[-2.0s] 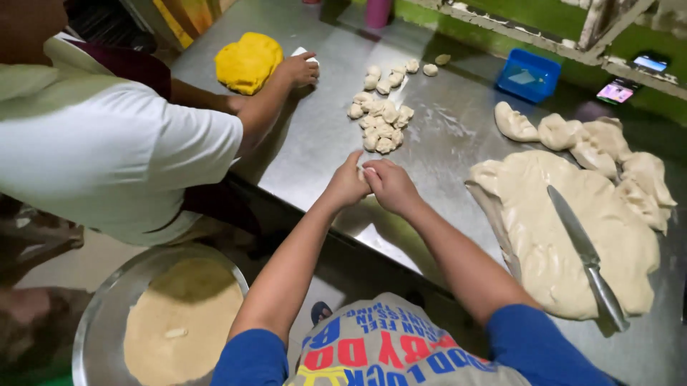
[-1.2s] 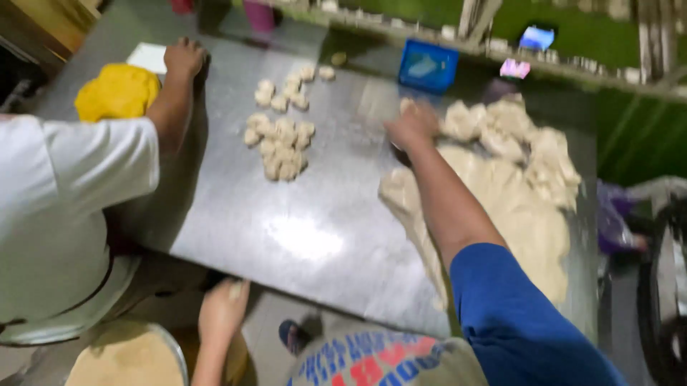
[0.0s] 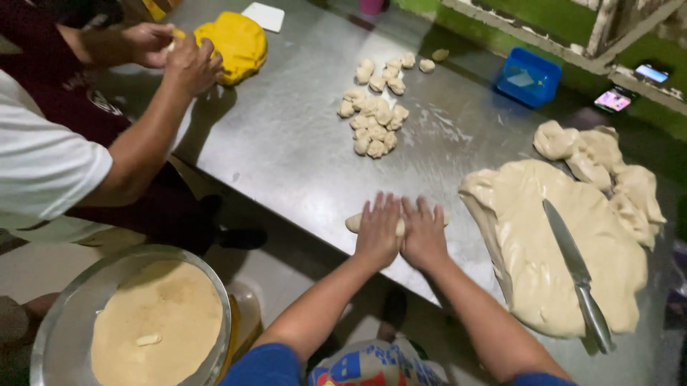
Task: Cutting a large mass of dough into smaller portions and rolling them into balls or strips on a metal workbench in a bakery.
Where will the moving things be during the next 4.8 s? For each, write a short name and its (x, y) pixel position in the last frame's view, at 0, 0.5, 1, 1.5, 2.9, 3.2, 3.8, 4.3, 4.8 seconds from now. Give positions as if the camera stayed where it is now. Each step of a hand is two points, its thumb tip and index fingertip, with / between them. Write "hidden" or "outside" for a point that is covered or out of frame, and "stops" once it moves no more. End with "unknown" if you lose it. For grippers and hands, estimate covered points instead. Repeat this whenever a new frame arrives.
oblong pale dough portion: (397, 225) (399, 221) (425, 234) (405, 206) (357, 208) (341, 197) (331, 194) (333, 185) (327, 175)
left hand: (405, 227)/(399, 201) (378, 227)/(361, 213) (439, 240)/(433, 192) (406, 191)/(400, 186) (371, 184)/(354, 177) (357, 179)/(348, 145) (351, 180)/(345, 180) (351, 171)/(346, 177) (351, 153)/(347, 160)
right hand: (401, 228)/(398, 208) (430, 241)/(436, 211) (441, 233)/(436, 222) (392, 181)/(404, 172) (379, 190)/(384, 204) (360, 157)/(361, 148) (350, 172)/(366, 192) (352, 156)/(342, 153) (357, 159)/(351, 154)

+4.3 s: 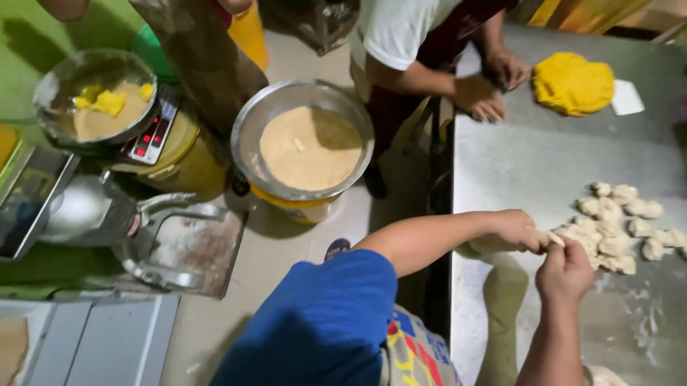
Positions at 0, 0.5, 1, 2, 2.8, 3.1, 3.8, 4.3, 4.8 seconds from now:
oblong pale dough portion: (526, 238) (515, 237) (522, 244) (533, 248) (536, 249) (514, 260) (529, 231) (516, 242) (548, 241)
left hand: (538, 252)/(525, 250) (547, 247)/(533, 246) (531, 260)/(540, 241) (531, 263)/(555, 246) (534, 265)/(558, 234) (513, 270)/(513, 261) (528, 238)/(554, 222) (525, 249)/(511, 245) (553, 254)/(571, 227)
right hand: (559, 247)/(554, 236) (545, 255)/(542, 248) (541, 251)/(543, 240) (551, 254)/(552, 244) (535, 250)/(533, 248) (545, 266)/(529, 254) (537, 230)/(535, 227) (539, 235)/(513, 259) (550, 243)/(543, 243)

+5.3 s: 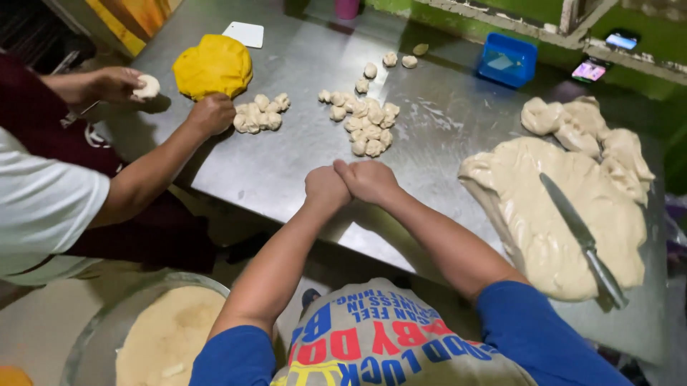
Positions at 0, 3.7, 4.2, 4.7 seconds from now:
rounded pale dough portion: (541, 116) (387, 184) (395, 221) (378, 206)
right hand: (332, 164)/(349, 184) (403, 179)/(410, 165) (421, 235)/(426, 218) (437, 220)/(431, 218)

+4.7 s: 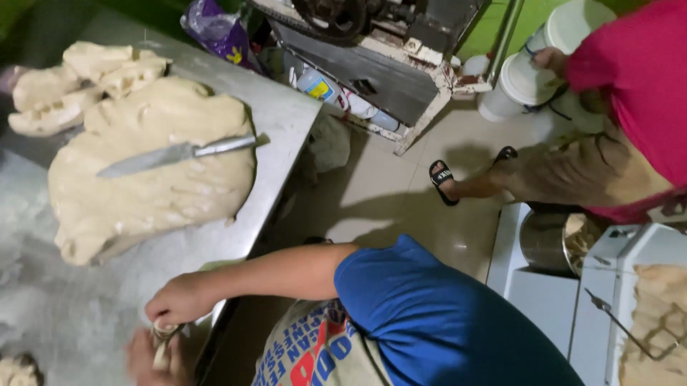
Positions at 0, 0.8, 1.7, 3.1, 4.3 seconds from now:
rounded pale dough portion: (163, 343) (175, 378) outside outside outside
left hand: (173, 333)/(161, 335) (150, 372)/(144, 377) outside outside outside
right hand: (159, 325)/(161, 324) outside outside outside outside

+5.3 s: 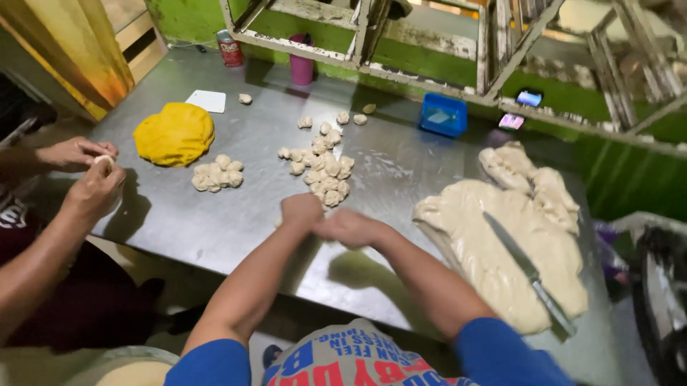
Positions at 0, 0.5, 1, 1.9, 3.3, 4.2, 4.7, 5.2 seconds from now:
rounded pale dough portion: (294, 221) (328, 216) (313, 195) (326, 211) (324, 207) (308, 215) hidden hidden
left hand: (320, 210)/(312, 211) (342, 210)/(338, 210) (315, 184)/(312, 188) (334, 204)/(327, 212) (346, 204)/(322, 196) (314, 192)/(306, 211) (295, 229)/(289, 247) (147, 170)/(173, 167)
right hand: (321, 230)/(327, 242) (329, 197)/(332, 202) (330, 194)/(323, 200) (337, 203)/(335, 217) (370, 179)/(367, 174) (306, 217)/(315, 223) (354, 175)/(361, 152) (492, 161)/(506, 161)

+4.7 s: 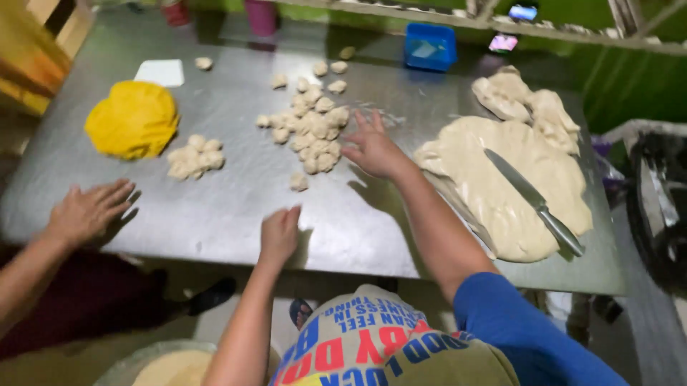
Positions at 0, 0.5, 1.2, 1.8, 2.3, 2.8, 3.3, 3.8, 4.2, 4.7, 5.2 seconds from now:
long pale dough portion: (498, 99) (495, 96) (373, 225) (372, 219) (379, 218) (378, 228) (355, 205) (361, 206) (363, 219) (360, 238) (345, 239)
left hand: (294, 212)/(291, 230) (116, 180)/(145, 169) (325, 249)/(328, 245) (314, 244)/(307, 252) (365, 211)/(362, 194) (365, 239)/(369, 226) (343, 211)/(333, 188) (387, 216)/(361, 178) (361, 248)/(339, 214) (423, 248)/(413, 221) (396, 213)/(394, 217)
right hand: (347, 144)/(350, 117) (488, 99)/(503, 97) (387, 262)/(378, 229) (351, 194)/(369, 172) (378, 217)/(380, 193) (381, 249)/(381, 220) (356, 182)/(374, 166) (373, 185)/(379, 164) (394, 237)/(395, 206) (414, 237)/(408, 223) (378, 211)/(392, 194)

